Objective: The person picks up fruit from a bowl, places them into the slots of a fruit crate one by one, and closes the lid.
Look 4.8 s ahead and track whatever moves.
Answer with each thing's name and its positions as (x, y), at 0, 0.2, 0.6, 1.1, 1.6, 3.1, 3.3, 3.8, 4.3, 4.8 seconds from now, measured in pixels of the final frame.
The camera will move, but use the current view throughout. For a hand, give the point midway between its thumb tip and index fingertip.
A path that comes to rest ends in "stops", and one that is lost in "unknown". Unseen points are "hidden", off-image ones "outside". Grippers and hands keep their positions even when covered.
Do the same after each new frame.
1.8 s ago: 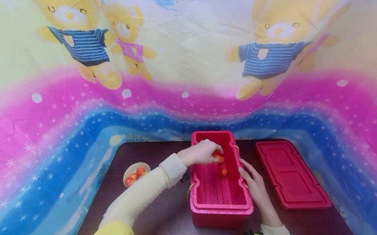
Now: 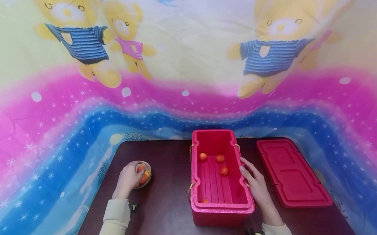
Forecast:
orange-red cherry tomato: hidden hidden hidden (134, 177) (133, 180) (132, 161) (133, 159) (137, 150) (148, 144) (155, 140)
left hand: (144, 167) (145, 170) (140, 176) (140, 178) (138, 181) (137, 161) (138, 159) (143, 150) (155, 144) (162, 140)

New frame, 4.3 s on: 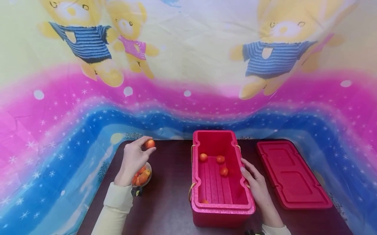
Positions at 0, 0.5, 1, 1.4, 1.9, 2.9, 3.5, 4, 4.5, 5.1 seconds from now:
orange-red cherry tomato: (150, 144) (158, 140) (165, 137) (174, 134) (183, 135) (202, 136) (212, 139) (212, 145) (215, 148) (215, 153)
left hand: (156, 144) (164, 140) (170, 137) (178, 134) (188, 135) (205, 135) (214, 138) (219, 142) (220, 147) (220, 153)

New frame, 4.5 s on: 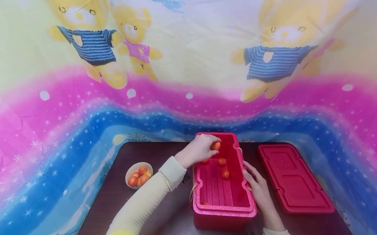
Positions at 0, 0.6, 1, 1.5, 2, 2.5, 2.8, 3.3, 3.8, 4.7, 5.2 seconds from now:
orange-red cherry tomato: (216, 146) (216, 152) (217, 154) (229, 205) stops
left hand: (222, 149) (221, 155) (221, 159) (220, 159) (209, 148) (180, 142) (165, 142) (150, 156) (144, 167) (141, 177) (139, 181)

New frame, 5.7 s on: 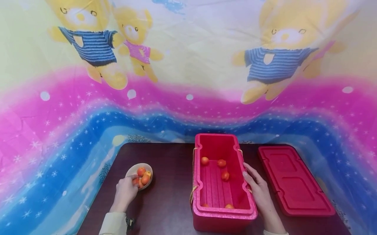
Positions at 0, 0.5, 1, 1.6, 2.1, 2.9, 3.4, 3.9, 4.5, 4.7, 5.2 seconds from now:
orange-red cherry tomato: (135, 181) (134, 178) (134, 170) (137, 162) (140, 157) (151, 146) (161, 140) (168, 136) (175, 134) (178, 133) (182, 133)
left hand: (138, 181) (136, 177) (138, 167) (142, 160) (146, 155) (157, 144) (168, 137) (175, 134) (182, 133) (185, 132) (189, 132)

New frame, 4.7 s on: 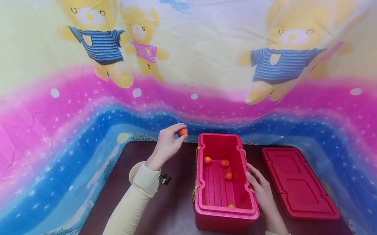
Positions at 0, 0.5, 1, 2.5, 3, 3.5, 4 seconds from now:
orange-red cherry tomato: (182, 132) (187, 132) (195, 132) (217, 139) (220, 141) (224, 147) (224, 153)
left hand: (189, 131) (193, 131) (202, 133) (224, 139) (228, 142) (231, 148) (232, 154)

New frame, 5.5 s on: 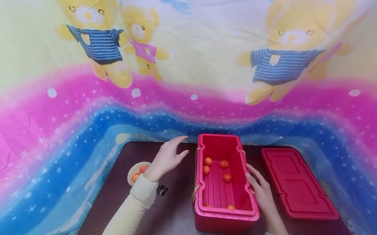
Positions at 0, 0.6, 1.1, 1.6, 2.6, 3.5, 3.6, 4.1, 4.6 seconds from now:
orange cherry tomato: (148, 177) (148, 177) (148, 177) (149, 177) (149, 176) (151, 170) (152, 168) (156, 158) (161, 152)
left hand: (190, 145) (150, 160) (148, 172) (152, 176) (152, 176) (153, 168) (154, 166) (159, 156) (165, 150)

